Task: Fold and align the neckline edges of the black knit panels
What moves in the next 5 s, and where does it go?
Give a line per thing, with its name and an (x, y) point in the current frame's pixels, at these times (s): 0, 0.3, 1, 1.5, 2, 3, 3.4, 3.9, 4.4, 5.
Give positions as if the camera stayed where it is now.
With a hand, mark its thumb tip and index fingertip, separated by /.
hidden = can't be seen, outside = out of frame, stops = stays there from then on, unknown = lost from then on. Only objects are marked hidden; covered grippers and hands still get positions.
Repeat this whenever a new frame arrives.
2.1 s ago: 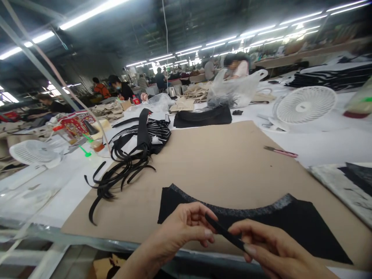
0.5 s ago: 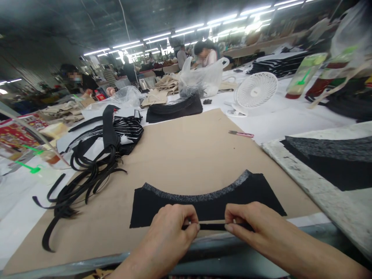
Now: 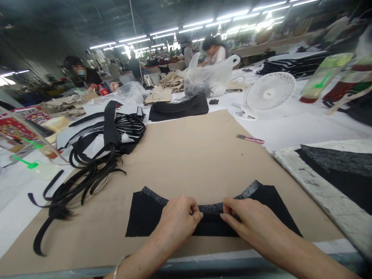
narrow black fabric strip: (212, 218) (211, 215) (221, 253) (222, 235) (221, 235) (219, 235) (221, 236) (214, 237) stops
left hand: (198, 213)/(196, 221) (199, 212)/(198, 219) (203, 250)/(208, 254) (206, 236)/(211, 215) (207, 236)/(206, 208) (207, 240)/(201, 208) (206, 240)/(201, 209) (200, 239)/(192, 205) (200, 237)/(197, 204) (200, 236)/(192, 202)

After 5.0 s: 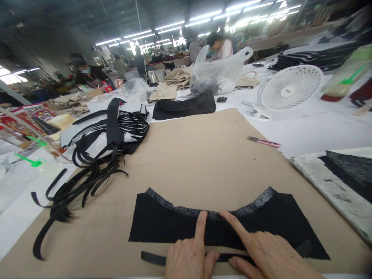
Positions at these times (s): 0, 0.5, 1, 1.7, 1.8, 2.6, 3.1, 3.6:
narrow black fabric strip: (225, 257) (222, 258) (210, 222) (210, 221) (210, 220) (210, 219) (211, 219) (212, 216)
left hand: (207, 253)/(198, 211) (206, 249)/(206, 251) (198, 215)/(197, 222) (198, 215)/(198, 221) (198, 214)/(197, 221) (198, 212)/(196, 221) (197, 213)/(197, 218) (211, 235)/(224, 221)
right hand: (240, 253)/(224, 212) (241, 252)/(243, 260) (226, 217)/(228, 225) (224, 217)/(228, 225) (224, 216)/(227, 225) (223, 215)/(227, 224) (225, 216)/(227, 220) (227, 214)/(225, 211)

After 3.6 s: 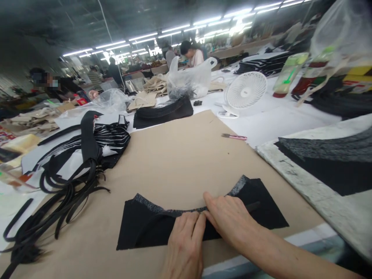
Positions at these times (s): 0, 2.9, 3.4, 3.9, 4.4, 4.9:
narrow black fabric strip: (195, 213) (205, 214) (206, 214) (199, 213) (186, 220) (182, 219)
right hand: (209, 208)/(207, 205) (247, 187)/(246, 181) (247, 185)/(248, 186) unknown

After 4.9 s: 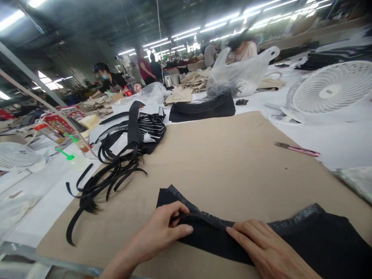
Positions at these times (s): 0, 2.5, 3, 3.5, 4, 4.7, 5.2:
narrow black fabric strip: (227, 229) (206, 218) (189, 206) stops
left hand: (189, 222)/(188, 218) (183, 203)/(180, 199) (170, 195)/(172, 194) (171, 194)/(174, 194) (168, 193)/(172, 192) (168, 193)/(171, 190) (164, 204)/(175, 195)
right hand: (259, 249)/(228, 235) (216, 234)/(199, 224) (206, 228)/(189, 211) (207, 223)/(191, 213) (208, 223)/(191, 213) (205, 222)/(190, 212) (203, 223)/(190, 212)

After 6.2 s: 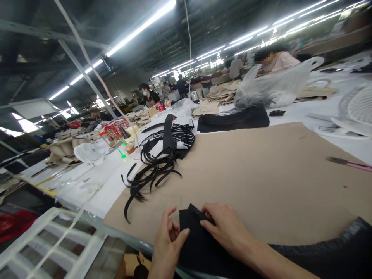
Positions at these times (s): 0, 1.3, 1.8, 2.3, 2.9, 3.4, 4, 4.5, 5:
narrow black fabric strip: (278, 252) (248, 240) stops
black knit panel with curved neckline: (256, 263) (248, 263) (248, 264) (247, 261) (244, 260) (244, 260) stops
left hand: (185, 225)/(174, 208) (192, 212)/(198, 217) (191, 217)/(198, 217) (183, 223)/(193, 217) (185, 224)/(193, 216) (184, 223)/(192, 217) (188, 206)/(194, 210) (188, 209)/(192, 212) (186, 204)/(191, 205)
right hand: (206, 221)/(203, 217) (207, 222)/(200, 224) (210, 229)/(200, 226) (203, 224)/(196, 220) (210, 221)/(192, 216) (207, 218)/(194, 211) (204, 223)/(196, 220) stops

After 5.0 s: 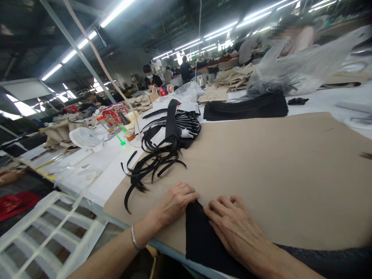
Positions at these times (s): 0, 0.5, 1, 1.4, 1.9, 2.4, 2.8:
black knit panel with curved neckline: (264, 263) (246, 265) (229, 258) (230, 254) (232, 252) (233, 257) (232, 256)
left hand: (193, 198)/(198, 199) (193, 221)/(202, 218) (192, 224)/(200, 218) (193, 226)/(201, 216) (193, 227)/(201, 216) (190, 223)/(200, 213) (190, 223)/(199, 214)
right hand: (213, 219)/(207, 217) (208, 215)/(206, 214) (201, 205)/(200, 208) (203, 199)/(204, 208) (203, 199)/(206, 207) (205, 205)/(202, 209) (205, 202)/(202, 207)

